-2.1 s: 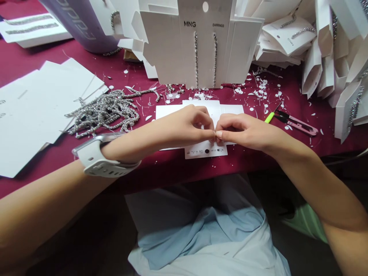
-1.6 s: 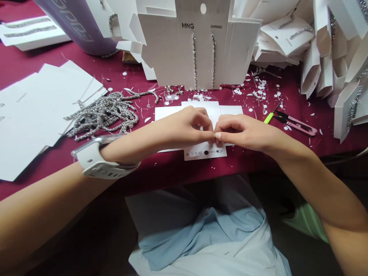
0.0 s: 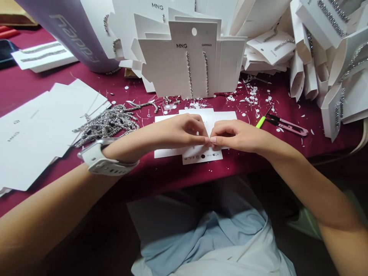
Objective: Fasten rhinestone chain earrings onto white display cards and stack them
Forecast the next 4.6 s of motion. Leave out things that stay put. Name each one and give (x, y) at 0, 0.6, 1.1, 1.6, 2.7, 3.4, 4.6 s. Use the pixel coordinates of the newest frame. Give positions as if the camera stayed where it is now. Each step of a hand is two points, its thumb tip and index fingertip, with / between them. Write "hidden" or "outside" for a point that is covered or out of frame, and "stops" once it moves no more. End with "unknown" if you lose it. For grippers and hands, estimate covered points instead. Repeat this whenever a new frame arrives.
pink and black thread snips: (286, 125) (286, 125) (282, 122) (284, 122) hidden (223, 142) (221, 141)
left hand: (209, 142)/(205, 146) (196, 150)/(204, 139) (203, 152)/(210, 146) (212, 145)/(208, 140) (204, 157)/(210, 132) (207, 151)/(207, 139) (206, 144)/(205, 141)
right hand: (209, 142)/(213, 149) (212, 142)/(211, 141) (275, 122)/(275, 121) (286, 121)/(284, 121) unknown

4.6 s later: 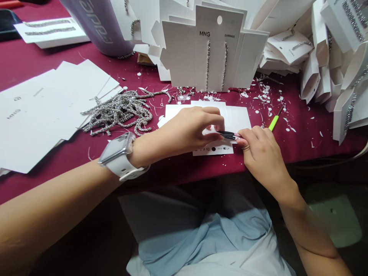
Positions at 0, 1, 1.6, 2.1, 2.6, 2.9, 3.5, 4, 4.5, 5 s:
white display card with earrings: (209, 126) (208, 126) (210, 128) (211, 128) (211, 128) (211, 128) (211, 128) (211, 128) (217, 124) (213, 112)
pink and black thread snips: (233, 136) (236, 136) (237, 132) (231, 144) (214, 144) (213, 144) (303, 121) (293, 122) (340, 125) (340, 125)
left hand: (221, 137)/(219, 134) (220, 136)/(221, 136) (221, 139)/(225, 124) (217, 115)/(212, 123) (216, 119)/(216, 122) (213, 124)/(215, 124) (210, 135)/(219, 127) (213, 134)/(219, 129) (215, 131)/(213, 129) (213, 80)/(217, 99)
right hand: (239, 139)/(236, 138) (241, 136)/(233, 138) (241, 135)/(236, 133) (239, 148)/(233, 135) (224, 148)/(222, 138) (226, 147)/(222, 138) (295, 123)/(299, 118) (287, 128)/(293, 119) (241, 149)/(241, 124) (259, 115)/(251, 112)

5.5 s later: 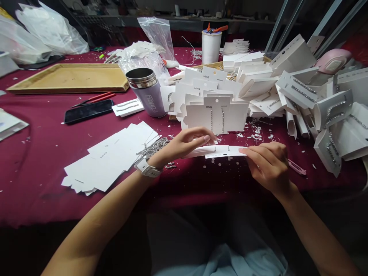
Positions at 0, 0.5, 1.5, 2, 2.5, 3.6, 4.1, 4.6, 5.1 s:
white display card with earrings: (219, 151) (224, 108) (213, 85) stops
white MNG display card: (101, 163) (101, 163) (101, 163) (89, 157) (180, 120) (220, 169) stops
rhinestone chain earring: hidden hidden hidden hidden hidden hidden (204, 141) (218, 139) hidden
left hand: (211, 139)/(216, 144) (178, 107)/(181, 111) (104, 160)/(78, 150) (89, 157)/(75, 154) (165, 127)/(160, 118) (165, 137)/(167, 143) (199, 143)/(202, 140) (221, 140)/(220, 134) (212, 148)/(213, 138)
right hand: (245, 154)/(241, 152) (259, 85)/(249, 90) (239, 70)/(230, 62) (252, 111)/(243, 105) (257, 103)/(244, 105) (231, 142)/(237, 146) (213, 153)/(209, 152) (218, 139)/(220, 151) (237, 118)/(234, 130)

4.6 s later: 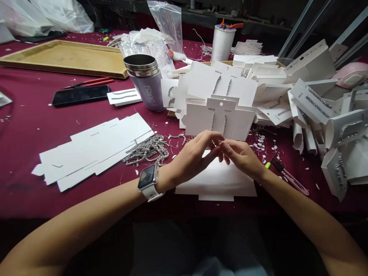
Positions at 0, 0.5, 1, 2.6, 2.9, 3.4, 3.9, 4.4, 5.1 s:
white MNG display card: (217, 179) (217, 179) (217, 179) (211, 172) (212, 167) (212, 165) (216, 171) (218, 177) (217, 183)
rhinestone chain earring: (220, 146) hidden hidden hidden hidden (221, 164) (220, 169) (219, 174) (219, 176)
left hand: (222, 148)/(223, 141) (211, 153)/(213, 143) (210, 154)/(211, 141) (202, 133)/(208, 148) (200, 138)/(209, 147) (206, 143)/(213, 146) (216, 161)/(216, 152) (218, 172)/(218, 160) (214, 170)/(217, 161)
right hand: (220, 147)/(220, 159) (243, 125)/(237, 138) (232, 126)/(221, 132) (214, 157)/(215, 159) (216, 155)/(217, 159) (219, 154)/(219, 158) (216, 156)/(221, 164) (212, 131)/(218, 146) (172, 137)/(177, 138)

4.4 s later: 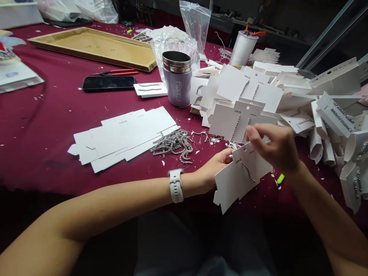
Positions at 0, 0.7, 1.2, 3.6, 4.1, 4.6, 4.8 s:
white MNG display card: (241, 175) (238, 181) (241, 175) (239, 163) (236, 168) (238, 167) (239, 162)
rhinestone chain earring: (248, 172) (244, 174) (244, 175) (242, 167) (236, 174) (235, 173) (236, 170)
rhinestone chain earring: (200, 134) (193, 134) (193, 132) (254, 167) (248, 176) (247, 175) (249, 173)
left hand: (250, 169)/(244, 159) (239, 168)/(241, 159) (244, 168)/(246, 163) unknown
right hand: (246, 130)/(248, 145) (195, 132)/(198, 134) (205, 122)/(206, 120) (253, 152)/(253, 130) (247, 161)/(249, 156) (245, 159)/(250, 154) (249, 156)/(259, 152)

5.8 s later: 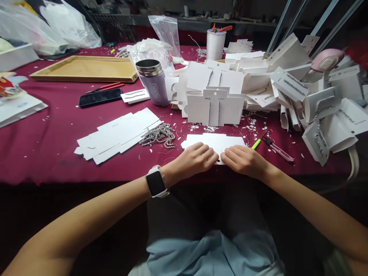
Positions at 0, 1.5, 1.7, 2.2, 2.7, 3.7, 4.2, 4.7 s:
left hand: (214, 156)/(212, 159) (208, 155)/(213, 155) (209, 155)/(213, 157) (204, 170)/(214, 163) (201, 167)/(213, 163) stops
right hand: (226, 157)/(224, 158) (223, 156)/(222, 157) (218, 147)/(216, 146) (189, 124)/(191, 129) (210, 137)/(207, 137) (214, 154)/(212, 158) (215, 155)/(210, 160) (214, 157)/(209, 156)

